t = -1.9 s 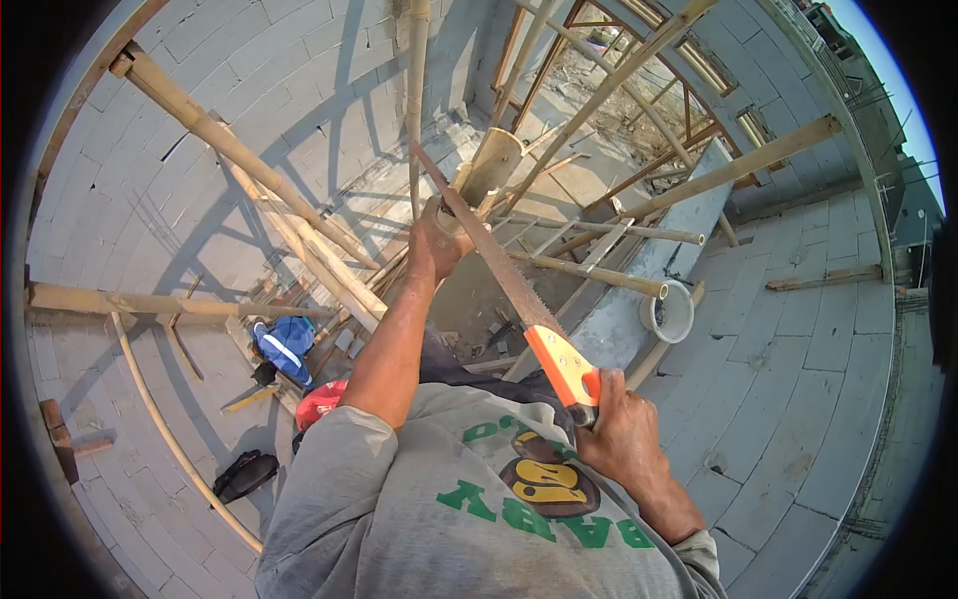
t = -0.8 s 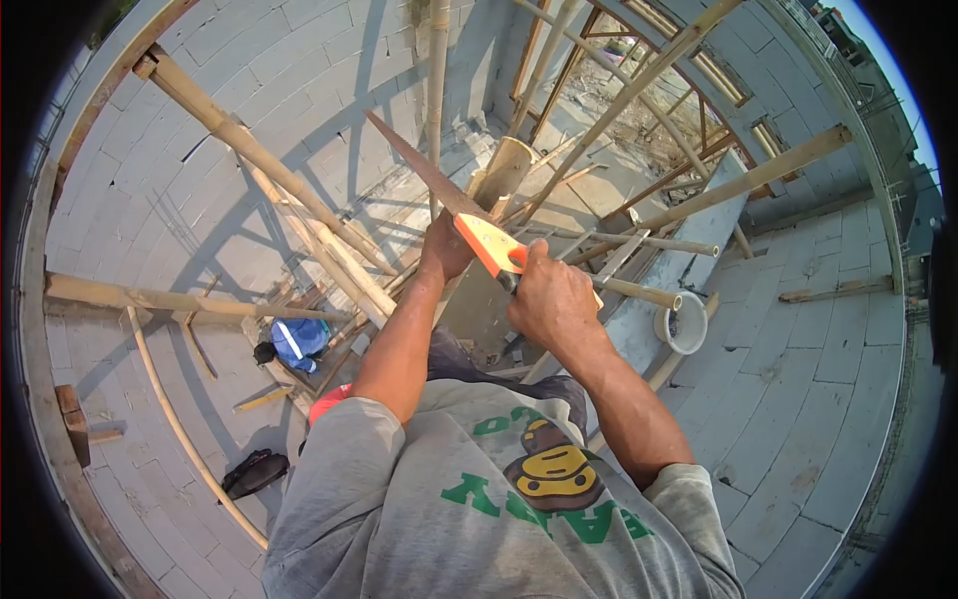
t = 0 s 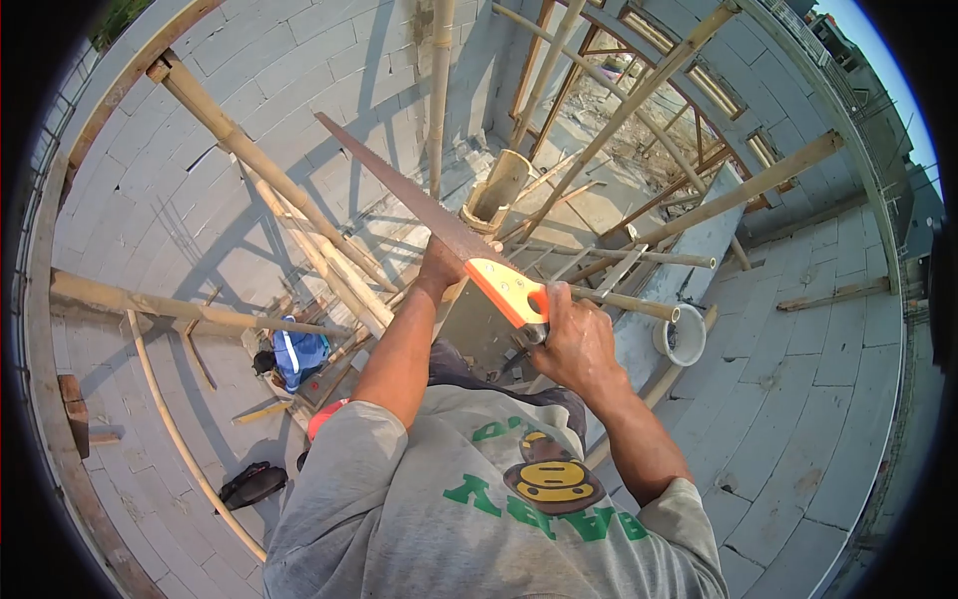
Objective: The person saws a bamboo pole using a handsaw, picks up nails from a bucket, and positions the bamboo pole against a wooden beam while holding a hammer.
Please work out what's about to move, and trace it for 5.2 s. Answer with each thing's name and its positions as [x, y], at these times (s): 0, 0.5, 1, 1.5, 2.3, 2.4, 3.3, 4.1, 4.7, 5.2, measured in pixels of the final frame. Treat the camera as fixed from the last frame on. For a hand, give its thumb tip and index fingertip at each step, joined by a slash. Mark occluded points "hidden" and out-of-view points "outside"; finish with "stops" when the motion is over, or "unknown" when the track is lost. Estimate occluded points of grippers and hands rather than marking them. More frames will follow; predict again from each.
handsaw with orange handle: [454, 234] [452, 207] [530, 348] [443, 199] [545, 299] [539, 284] [468, 217] [532, 277] [470, 225] [520, 258]
left hand: [496, 252]/[484, 229] [487, 250]/[477, 227] [491, 246]/[479, 222] [476, 248]/[473, 225] [488, 253]/[478, 227] [477, 248]/[466, 218] [501, 245]/[474, 215] [492, 249]/[476, 226] stops
right hand: [544, 335]/[554, 301] [526, 289]/[535, 265] [630, 449]/[637, 421] [519, 276]/[527, 253] [616, 403]/[630, 372] [614, 392]/[626, 362] [554, 310]/[561, 279] [614, 367]/[620, 338] [562, 300]/[565, 270] [608, 344]/[610, 316]

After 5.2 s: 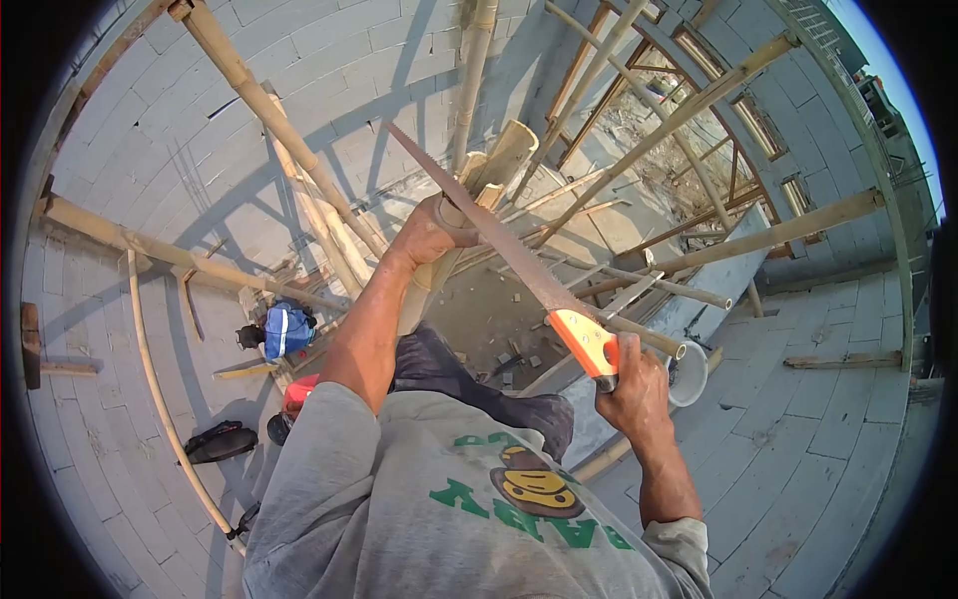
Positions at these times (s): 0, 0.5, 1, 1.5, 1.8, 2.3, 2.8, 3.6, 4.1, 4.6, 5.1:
handsaw with orange handle: [521, 261] [527, 263] [471, 215] [456, 193] [526, 270] [509, 269] [494, 251] [517, 239] [513, 226] [440, 178] [540, 253]
bamboo pole with notched end: [473, 198] [472, 191] [486, 199] [492, 197] [482, 211] [503, 235] [494, 207] [472, 185] [470, 180] [476, 171] [472, 180]
left hand: [483, 241]/[479, 216] [483, 243]/[475, 209] [492, 250]/[481, 217] [497, 253]/[486, 219] [495, 248]/[480, 220] [503, 273]/[498, 250] [510, 228]/[481, 208] [490, 219]/[463, 197] [489, 216]/[458, 187] [482, 208]/[465, 192] [486, 218]/[463, 188]
right hand: [605, 378]/[614, 348] [600, 370]/[610, 337] [556, 324]/[571, 294] [544, 302]/[556, 268] [582, 399]/[599, 368] [584, 404]/[602, 371] [577, 380]/[588, 339] [627, 356]/[632, 313] [614, 335]/[613, 295] [540, 255]/[539, 222] [633, 357]/[638, 322]

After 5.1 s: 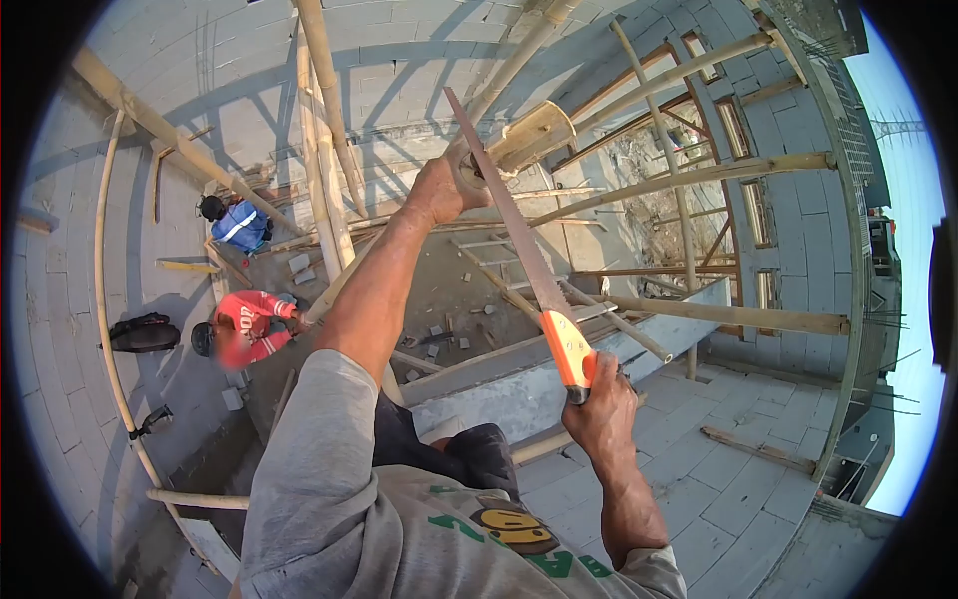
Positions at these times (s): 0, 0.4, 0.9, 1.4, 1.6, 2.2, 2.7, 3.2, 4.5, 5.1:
handsaw with orange handle: [530, 256] [524, 231] [508, 208] [465, 141] [516, 211] [527, 201] [514, 238] [514, 255] [467, 159] [530, 249]
bamboo pole with notched end: [489, 162] [489, 153] [486, 150] [497, 152] [490, 158] [490, 150] [494, 183] [497, 179] [494, 165] [484, 154]
right hand: [581, 381]/[597, 352] [576, 362]/[592, 331] [567, 342]/[581, 308] [538, 261]/[548, 234] [578, 336]/[592, 303] [596, 309]/[608, 281] [563, 398]/[586, 357] [549, 406]/[570, 368] [536, 263]/[547, 244] [584, 398]/[601, 366]

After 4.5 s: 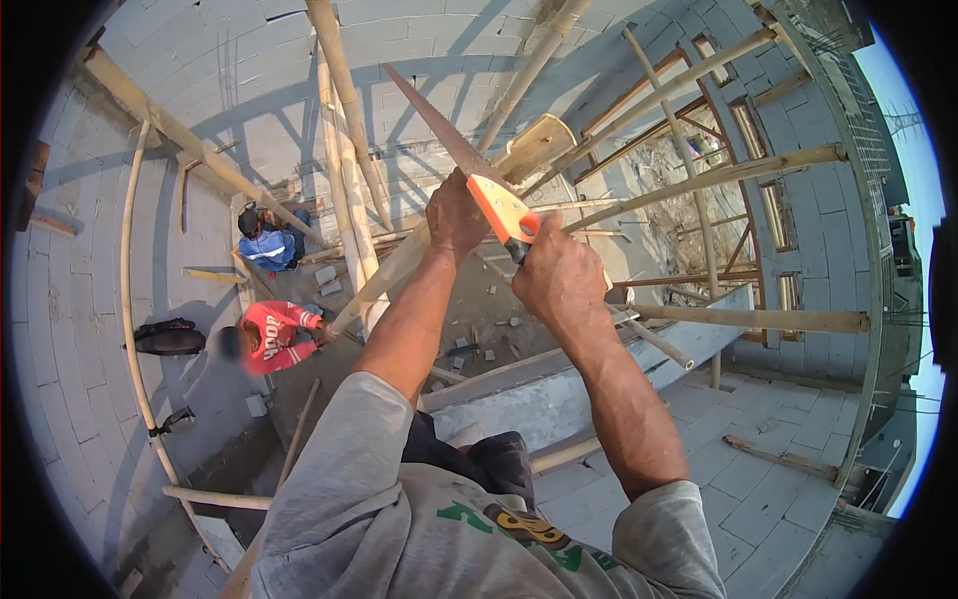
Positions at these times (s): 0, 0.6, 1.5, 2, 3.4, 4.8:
handsaw with orange handle: [470, 162] [533, 245] [458, 152] [475, 161] stops
left hand: [497, 204]/[480, 185] [491, 188]/[468, 166] [502, 207]/[490, 185] [504, 203]/[473, 168] [505, 210]/[479, 170] [504, 224]/[491, 190]
right hand: [539, 258]/[550, 239] [589, 392]/[604, 357] [534, 245]/[546, 220] [541, 263]/[555, 237] [535, 244]/[546, 222] [544, 254]/[551, 231]

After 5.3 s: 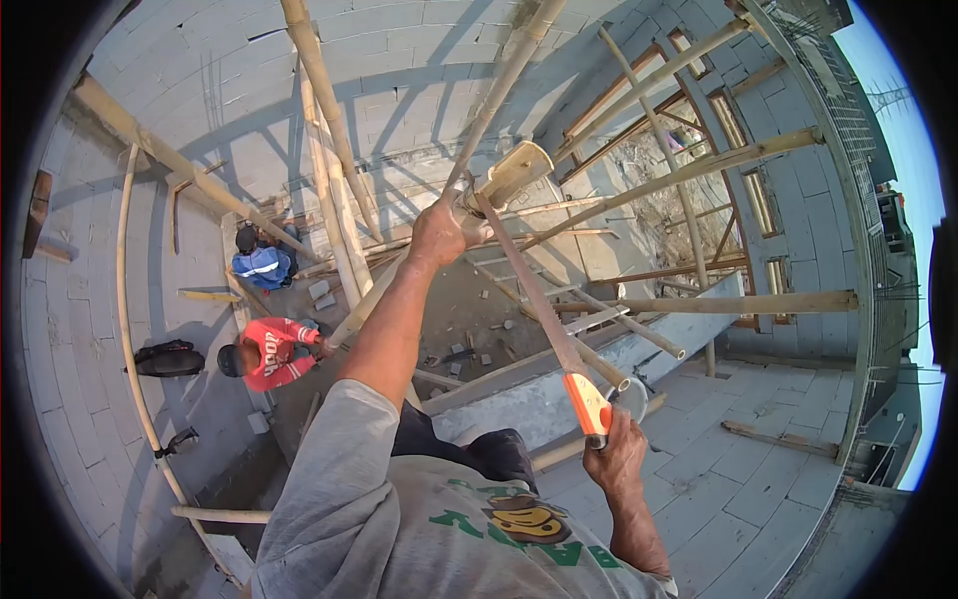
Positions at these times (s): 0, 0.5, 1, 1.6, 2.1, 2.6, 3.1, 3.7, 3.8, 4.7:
handsaw with orange handle: [545, 316] [444, 213] [459, 185] [534, 286] [524, 324] [456, 231] [455, 209] [482, 213] [473, 211] [600, 273]
bamboo pole with notched end: [481, 198] [487, 205] [489, 199] [485, 210] [499, 238] [498, 237] [492, 219] [497, 226] [495, 226] [502, 229]
left hand: [486, 231]/[457, 200] [479, 235]/[468, 210] [484, 236]/[464, 205] [488, 246]/[460, 213] [498, 266]/[482, 228] [489, 264]/[478, 244] [481, 247]/[477, 236] [501, 261]/[477, 218] [492, 265]/[476, 228] [497, 223]/[484, 202]
right hand: [596, 439]/[607, 414] [527, 313]/[532, 278] [531, 263]/[541, 241] [591, 389]/[603, 366] [579, 428]/[593, 403] [531, 337]/[540, 307] [525, 301]/[533, 277] [539, 309]/[552, 287] [540, 308]/[553, 279] [555, 395]/[576, 387]

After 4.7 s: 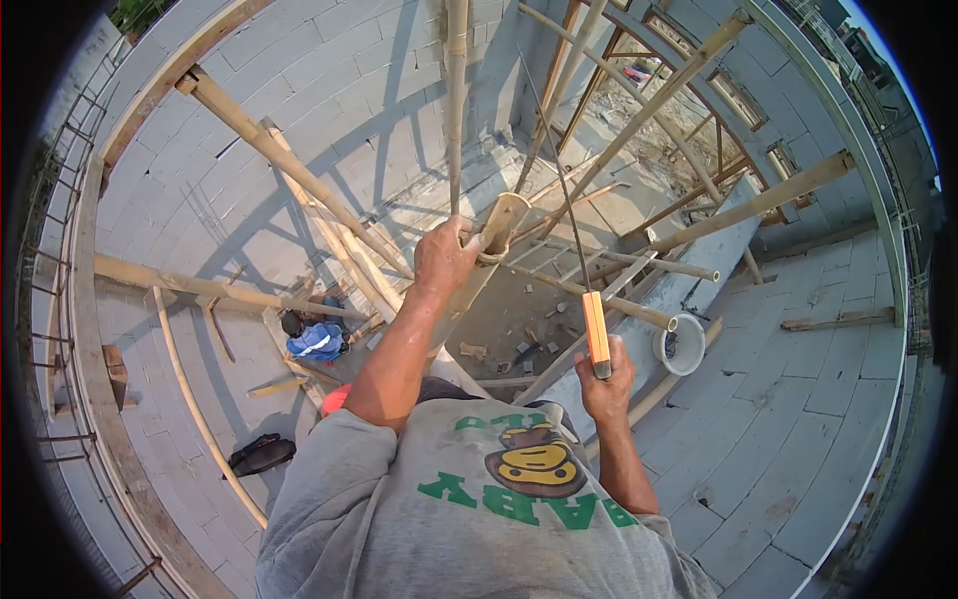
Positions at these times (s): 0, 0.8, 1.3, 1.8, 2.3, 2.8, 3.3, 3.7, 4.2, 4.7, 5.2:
handsaw with orange handle: [578, 247] [464, 241] [462, 240] [570, 316] [626, 285] [600, 267] [595, 233] [472, 134] [520, 132] [467, 131] [444, 130]
bamboo pole with notched end: [489, 244] [491, 248] [482, 231] [489, 245] [496, 248] [480, 250] [470, 241] [480, 240] [492, 260] [462, 264] [462, 266]
left hand: [483, 241]/[467, 228] [499, 291]/[473, 241] [502, 259]/[468, 245] [508, 277]/[477, 244] [503, 241]/[477, 230] [475, 232]/[463, 222] [466, 221]/[450, 217] [485, 209]/[465, 220] [485, 239]/[497, 237] [461, 297]/[472, 262] [468, 293]/[471, 265]
right hand: [579, 359]/[594, 347] [539, 304]/[546, 279] [543, 281]/[546, 261] [660, 373]/[658, 350] [624, 365]/[638, 352] [605, 370]/[620, 359] [587, 333]/[603, 328] [494, 187]/[514, 182] [522, 205]/[532, 204] [482, 208]/[492, 197] [464, 213]/[473, 205]

